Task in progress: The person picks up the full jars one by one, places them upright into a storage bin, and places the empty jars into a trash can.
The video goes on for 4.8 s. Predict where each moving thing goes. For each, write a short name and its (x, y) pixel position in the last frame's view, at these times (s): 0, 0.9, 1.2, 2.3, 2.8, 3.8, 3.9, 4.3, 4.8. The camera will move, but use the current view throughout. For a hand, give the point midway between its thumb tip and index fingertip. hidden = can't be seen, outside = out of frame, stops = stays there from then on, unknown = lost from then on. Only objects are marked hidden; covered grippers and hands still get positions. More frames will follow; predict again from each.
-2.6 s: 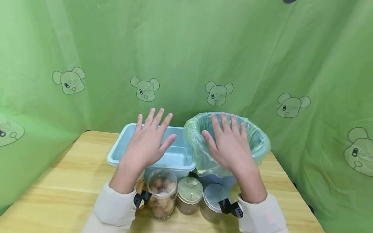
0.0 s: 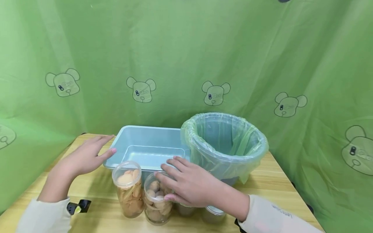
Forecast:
clear jar of walnuts: (157, 199) (157, 199) (157, 199) (157, 203) (157, 203) (158, 193) (159, 190) (159, 179) (156, 160)
left hand: (126, 142) (120, 149) stops
right hand: (169, 184) (160, 195) (160, 194) (156, 199) (158, 203) (160, 189) (160, 185) (160, 169) (156, 148)

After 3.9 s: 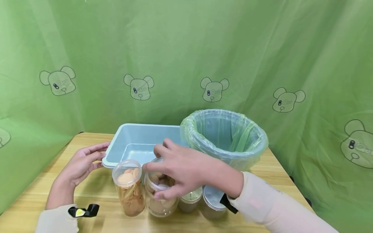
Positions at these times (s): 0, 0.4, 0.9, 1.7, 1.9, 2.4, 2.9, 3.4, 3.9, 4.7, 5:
clear jar of walnuts: (161, 190) (162, 178) (159, 160) (153, 136) (151, 135) (155, 136) (159, 145) (160, 151) stops
right hand: (162, 184) (161, 168) (157, 146) (152, 126) (150, 125) (154, 126) (157, 135) (159, 143) (160, 147) stops

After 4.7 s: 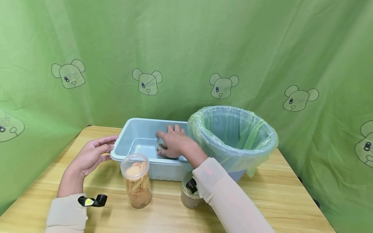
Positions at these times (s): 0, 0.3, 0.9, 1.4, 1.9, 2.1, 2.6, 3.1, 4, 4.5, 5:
tall clear jar of crackers: (137, 181) (137, 181) (137, 181) (137, 181) (137, 181) (137, 181) (137, 181) (137, 182) (137, 182) (132, 174) (129, 158)
right hand: (167, 145) (166, 144) (163, 141) (158, 146) (150, 156) (143, 160) (131, 169) (132, 171) (133, 174) (125, 162) (123, 143)

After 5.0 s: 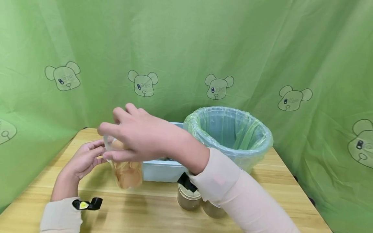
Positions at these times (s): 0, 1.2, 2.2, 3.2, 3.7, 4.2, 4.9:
tall clear jar of crackers: (125, 160) (133, 130) (137, 143) (139, 148) stops
right hand: (117, 145) (127, 116) (133, 133) (136, 142) (135, 142) (135, 140) (139, 138)

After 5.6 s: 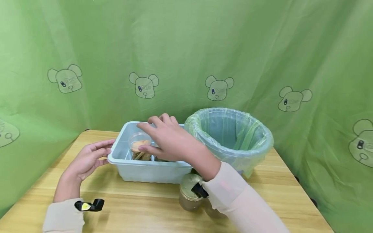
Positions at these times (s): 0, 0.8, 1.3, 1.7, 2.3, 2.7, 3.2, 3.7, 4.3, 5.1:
left hand: (124, 145) (125, 145) (124, 144) (125, 145) (125, 144) (125, 145) (124, 145) (120, 134) (149, 136) (189, 163)
right hand: (149, 137) (183, 129) (215, 124) (244, 126) (267, 125) (272, 127) stops

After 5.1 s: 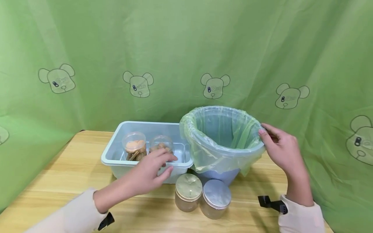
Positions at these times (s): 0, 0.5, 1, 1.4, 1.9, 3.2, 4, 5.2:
empty jar with gold lid: (188, 193) (188, 193) (188, 193) (189, 193) (188, 196) (183, 193) (175, 181) (172, 116)
left hand: (184, 164) (202, 188) (209, 193) (208, 198) (208, 201) (202, 192) (193, 179) (190, 111)

